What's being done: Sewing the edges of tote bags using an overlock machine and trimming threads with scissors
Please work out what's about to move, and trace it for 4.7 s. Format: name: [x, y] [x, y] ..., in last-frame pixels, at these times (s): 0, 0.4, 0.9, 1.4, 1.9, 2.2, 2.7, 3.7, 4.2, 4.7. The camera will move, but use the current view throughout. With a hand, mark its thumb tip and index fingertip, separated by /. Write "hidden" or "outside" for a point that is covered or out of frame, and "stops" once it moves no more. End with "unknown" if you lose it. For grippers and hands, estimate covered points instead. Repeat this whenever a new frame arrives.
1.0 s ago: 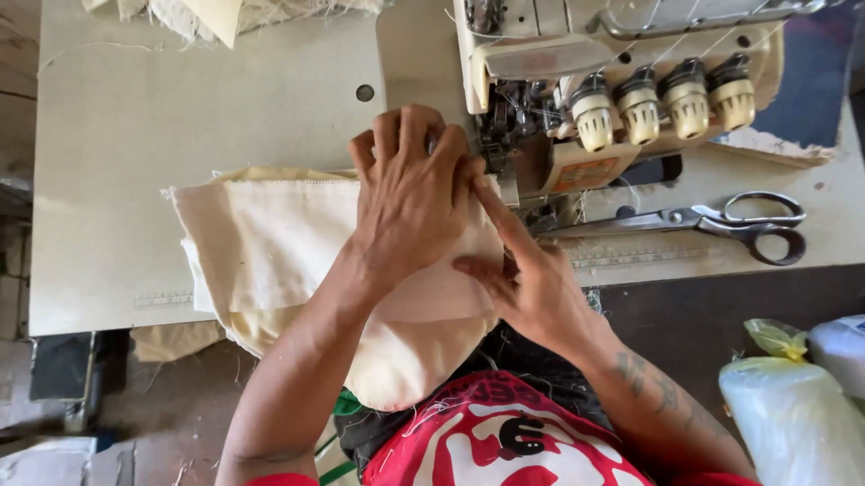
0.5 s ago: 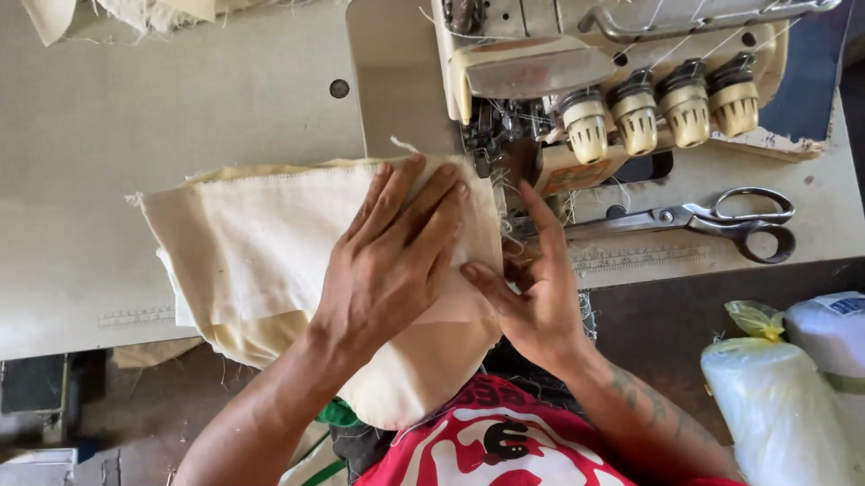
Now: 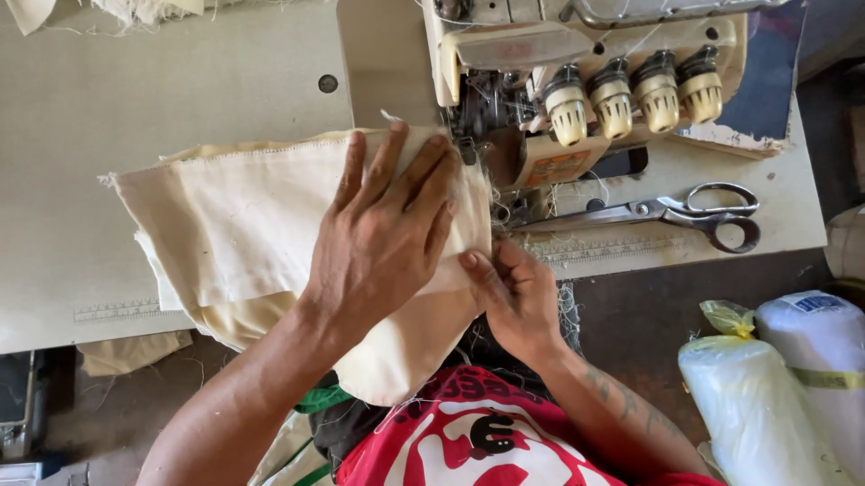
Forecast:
cream tote bag with green handles: [304, 263] [319, 244] [327, 201] [318, 197] [312, 196] [317, 182] [323, 172] [303, 149] [277, 114] [297, 136]
left hand: [450, 199]/[454, 150] [440, 151]/[439, 103] [417, 71]/[416, 3] [411, 92]/[422, 29] [395, 70]/[406, 22] [300, 180]/[234, 134] [277, 213]/[220, 174] [414, 80]/[425, 20] unknown
right hand: [466, 261]/[490, 290] [464, 256]/[500, 286] [465, 250]/[477, 271] [465, 244]/[480, 270] [468, 226]/[470, 241] [477, 230]/[477, 246] [472, 264]/[476, 278] [470, 235]/[469, 243] [461, 193]/[466, 241] [574, 234]/[605, 209]

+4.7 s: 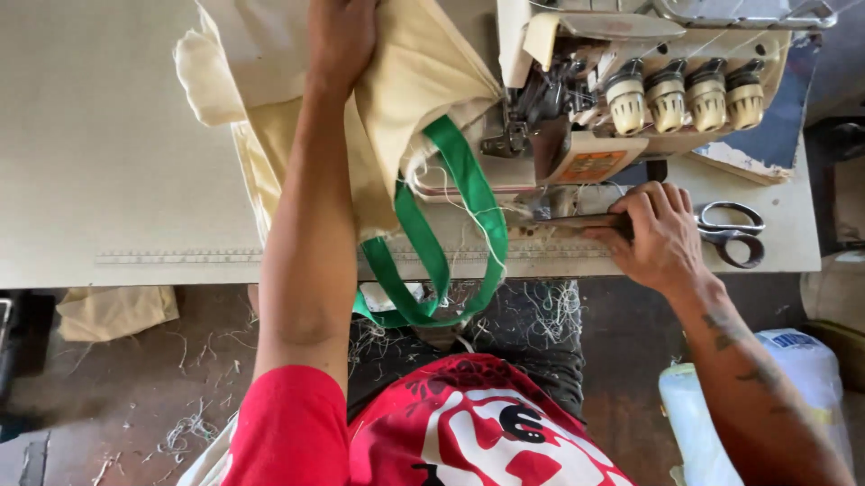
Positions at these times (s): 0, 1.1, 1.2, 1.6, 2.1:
cream tote bag with green handles: [345, 101] [157, 209] [174, 216] [188, 229] outside
left hand: outside/[370, 1] outside [101, 301]/[61, 278] [167, 334]/[166, 333] outside
right hand: [589, 229]/[621, 208] [571, 249]/[548, 214] [600, 236]/[572, 202] [421, 243]/[410, 225] outside

